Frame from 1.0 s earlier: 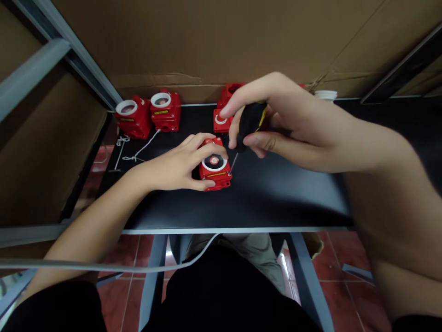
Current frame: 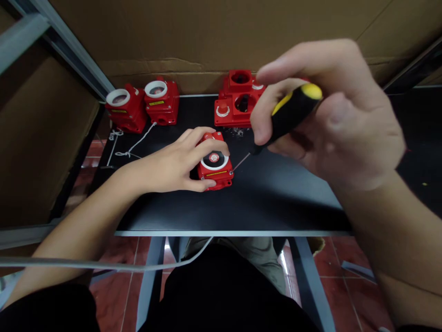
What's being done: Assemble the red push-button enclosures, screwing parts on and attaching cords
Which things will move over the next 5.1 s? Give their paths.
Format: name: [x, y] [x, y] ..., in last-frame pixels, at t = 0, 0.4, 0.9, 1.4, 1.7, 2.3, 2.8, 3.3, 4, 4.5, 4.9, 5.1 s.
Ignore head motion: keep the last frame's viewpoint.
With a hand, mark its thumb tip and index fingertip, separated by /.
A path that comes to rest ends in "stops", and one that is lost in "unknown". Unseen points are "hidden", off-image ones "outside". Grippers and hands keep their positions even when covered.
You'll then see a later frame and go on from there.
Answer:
black and yellow screwdriver: [283, 120] [281, 134] [277, 118] [269, 131] [291, 139] [277, 129] [277, 129] [286, 143] [276, 129] [282, 129] [276, 137] [276, 138]
right hand: [306, 110]/[262, 84] [282, 140]/[278, 116] [303, 103]/[264, 94] [256, 139]/[264, 113] [259, 176]/[293, 125] [300, 120]/[268, 125] [306, 126]/[263, 115] [277, 166]/[291, 133] [294, 117]/[275, 98] [296, 132]/[280, 99] [300, 121]/[265, 114] unknown

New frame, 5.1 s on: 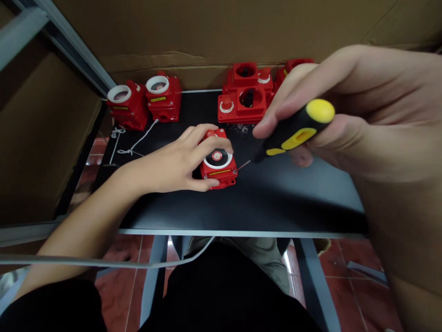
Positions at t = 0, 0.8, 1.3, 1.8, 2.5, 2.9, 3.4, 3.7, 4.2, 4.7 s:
black and yellow screwdriver: [290, 134] [291, 122] [292, 139] [301, 130] [286, 134] [289, 117] [296, 127] [290, 138] [292, 143] [297, 132]

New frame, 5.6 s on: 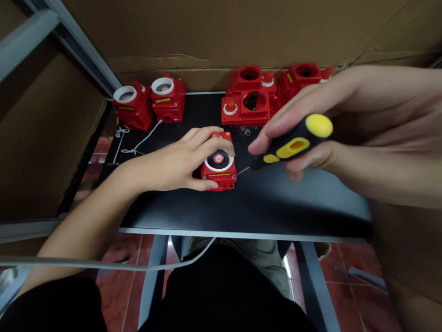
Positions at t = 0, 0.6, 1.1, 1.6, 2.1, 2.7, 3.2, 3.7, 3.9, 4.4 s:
black and yellow screwdriver: [289, 147] [287, 143] [287, 139] [290, 141] [290, 137] [291, 138] [294, 141] [288, 129] [293, 113] [322, 97]
left hand: [217, 189]/[234, 157] [217, 189]/[233, 158] [216, 188]/[233, 157] [217, 188]/[237, 154] [218, 188]/[235, 156] [218, 187]/[235, 156] [218, 188]/[234, 155] [218, 185]/[232, 150] [219, 186]/[226, 145] [212, 192]/[216, 153]
right hand: [263, 159]/[267, 131] [262, 158]/[274, 141] [251, 167]/[296, 144] [247, 187]/[316, 147] [241, 177]/[299, 144] [239, 167]/[303, 133] [235, 163]/[311, 152] [230, 153]/[316, 133] [246, 130]/[312, 116] [287, 60]/[300, 80]

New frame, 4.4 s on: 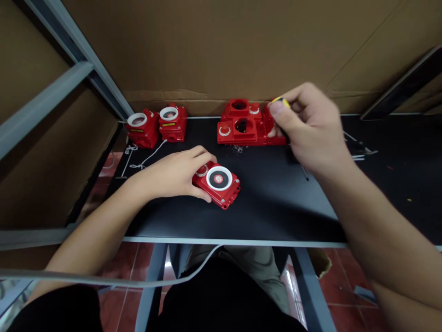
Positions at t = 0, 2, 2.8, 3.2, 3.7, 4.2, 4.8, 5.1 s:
black and yellow screwdriver: [289, 129] [243, 161] stops
red push-button enclosure with white ring: [217, 184] [216, 175] [213, 172] [204, 162] stops
white cord: hidden hidden hidden [366, 91] [253, 164] [239, 170] [190, 194] [208, 180]
white cord: hidden hidden hidden [352, 105] [259, 178] [262, 180] [270, 164] [273, 157]
left hand: [211, 202]/[215, 168] [208, 191]/[210, 159] [211, 182]/[217, 157] [202, 171]/[206, 147] [222, 175]/[229, 150] [212, 167]/[226, 168] [194, 165]/[196, 180] [201, 172]/[208, 185]

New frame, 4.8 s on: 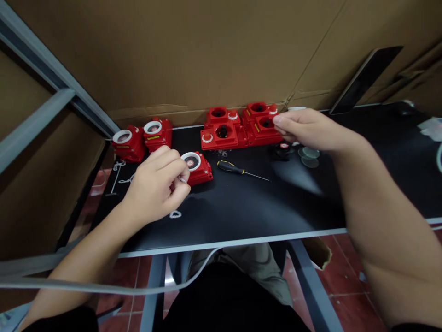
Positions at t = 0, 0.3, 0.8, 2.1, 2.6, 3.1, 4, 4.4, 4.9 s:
white cord: [177, 203] [194, 187] [207, 188] [214, 203] [214, 204] [217, 203] [213, 202] [213, 203] [216, 194]
left hand: [178, 174]/[181, 189] [186, 180]/[193, 193] [206, 184]/[211, 181] [212, 191]/[215, 181] [196, 195]/[193, 206] [191, 205]/[188, 215] [186, 206]/[183, 211] [187, 203]/[188, 205] [211, 191]/[209, 189]
right hand: [268, 118]/[286, 133] [256, 118]/[257, 129] [212, 191]/[211, 181] [211, 193]/[219, 192] [223, 194]/[230, 197] [232, 191]/[238, 195] [231, 197]/[235, 200] [224, 191]/[228, 194] [218, 185]/[222, 186]

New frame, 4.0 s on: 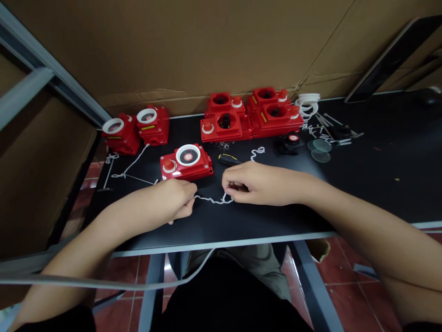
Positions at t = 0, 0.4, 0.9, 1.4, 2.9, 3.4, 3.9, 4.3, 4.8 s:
white cord: [213, 200] [213, 201] [216, 192] [209, 195] [213, 195] [204, 197] [198, 196] stops
small metal screw: hidden hidden hidden hidden hidden hidden [227, 165] [219, 185] [220, 181]
left hand: [184, 203]/[180, 210] [185, 200]/[185, 203] [211, 189]/[208, 186] [220, 199]/[218, 185] [214, 186]/[218, 185] [216, 185]/[206, 178] [218, 175]/[199, 170] [224, 179]/[200, 174] [227, 179]/[198, 175]
right hand: [232, 194]/[237, 198] [225, 189]/[229, 192] [219, 183]/[223, 183] [222, 186]/[226, 184] [314, 132]/[324, 126] [294, 101]/[300, 91] [217, 171]/[227, 166] [212, 205]/[221, 189] [214, 200]/[226, 187]

